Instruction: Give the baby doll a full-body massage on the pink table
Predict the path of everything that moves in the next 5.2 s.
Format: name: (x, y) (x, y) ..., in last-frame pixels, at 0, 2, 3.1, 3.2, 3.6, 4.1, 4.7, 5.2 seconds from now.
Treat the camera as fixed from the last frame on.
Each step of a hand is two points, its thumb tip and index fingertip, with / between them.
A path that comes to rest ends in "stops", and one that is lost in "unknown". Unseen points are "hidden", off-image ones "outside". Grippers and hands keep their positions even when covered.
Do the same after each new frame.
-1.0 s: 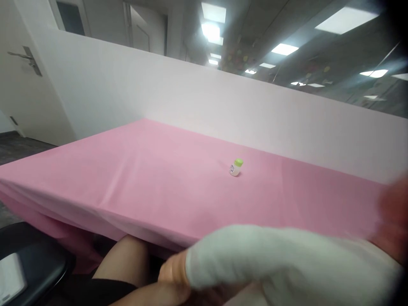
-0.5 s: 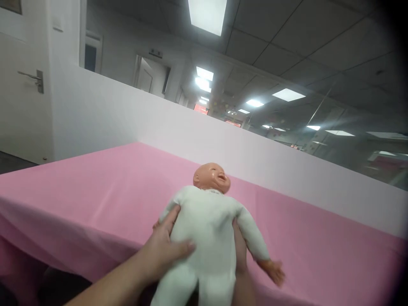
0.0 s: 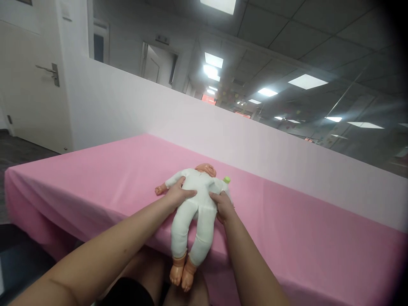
baby doll in white onesie: (198, 192) (196, 199) stops
left hand: (197, 190)/(188, 178) (201, 166)/(200, 164) (200, 167)/(200, 163) (201, 166)/(201, 163) (203, 168)/(202, 164) (200, 167)/(200, 164) stops
right hand: (208, 191)/(210, 189) (207, 168)/(208, 165) (209, 171)/(209, 167) (208, 171)/(210, 167) (206, 169)/(209, 167) (209, 171)/(210, 167) stops

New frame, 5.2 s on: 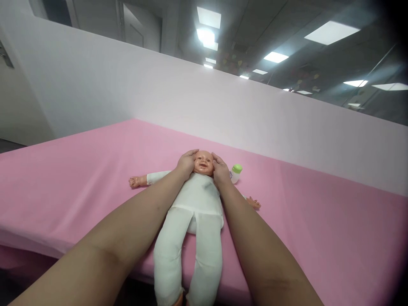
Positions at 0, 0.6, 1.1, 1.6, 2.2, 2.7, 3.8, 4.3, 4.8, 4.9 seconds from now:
left hand: (199, 155)/(199, 150) (204, 156)/(202, 151) (200, 156)/(200, 151) (204, 157)/(200, 151) (199, 155)/(199, 151) (205, 157)/(200, 151) (204, 159)/(198, 160) stops

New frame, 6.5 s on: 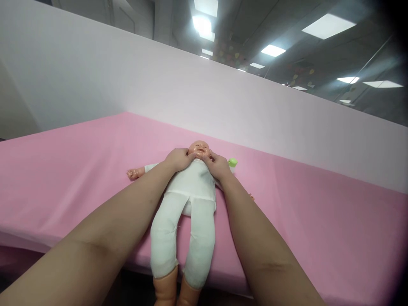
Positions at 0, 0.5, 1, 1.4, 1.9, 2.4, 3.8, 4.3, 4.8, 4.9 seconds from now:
left hand: (196, 153)/(190, 157) (198, 154)/(189, 159) (196, 156)/(188, 158) (196, 155)/(190, 158) (198, 157)/(190, 158) (199, 157)/(190, 157) (192, 151)/(188, 156) (202, 140)/(199, 135) (222, 142)/(226, 149) (219, 146)/(223, 154)
right hand: (203, 155)/(204, 152) (200, 157)/(205, 153) (204, 157)/(207, 152) (203, 158)/(206, 153) (203, 159)/(206, 152) (204, 158)/(206, 152) (205, 158)/(206, 157) (226, 157)/(225, 151) (228, 168)/(230, 156) (229, 168)/(230, 156)

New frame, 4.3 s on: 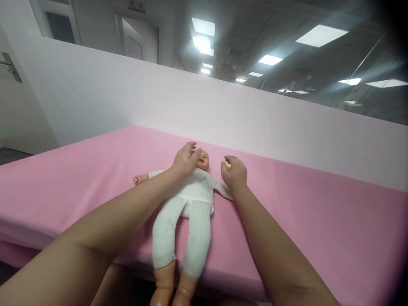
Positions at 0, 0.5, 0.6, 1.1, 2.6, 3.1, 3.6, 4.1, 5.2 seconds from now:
left hand: (199, 149)/(197, 144) (219, 150)/(223, 156) (217, 154)/(220, 161) (216, 155)/(222, 159) (186, 158)/(202, 164) (181, 155)/(199, 161) (170, 152)/(188, 156) (176, 153)/(197, 159) (183, 158)/(200, 164)
right hand: (223, 164)/(222, 158) (226, 174)/(228, 163) (226, 174)/(228, 163) (226, 174)/(225, 163) (182, 195)/(185, 171) (173, 216)/(177, 175) (178, 207)/(178, 178) (183, 194)/(187, 170) (177, 215)/(178, 178)

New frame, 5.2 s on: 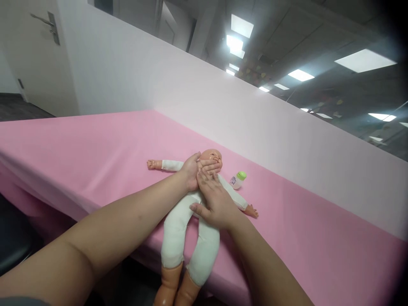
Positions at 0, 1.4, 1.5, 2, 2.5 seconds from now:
left hand: (202, 153)/(217, 162) (204, 171)/(210, 165) (199, 166)/(203, 158) (201, 173)/(206, 165) (213, 215)/(229, 204)
right hand: (189, 206)/(196, 171) (214, 183)/(207, 180) (205, 193)/(198, 191) (210, 181)/(208, 172) (220, 176)/(214, 181)

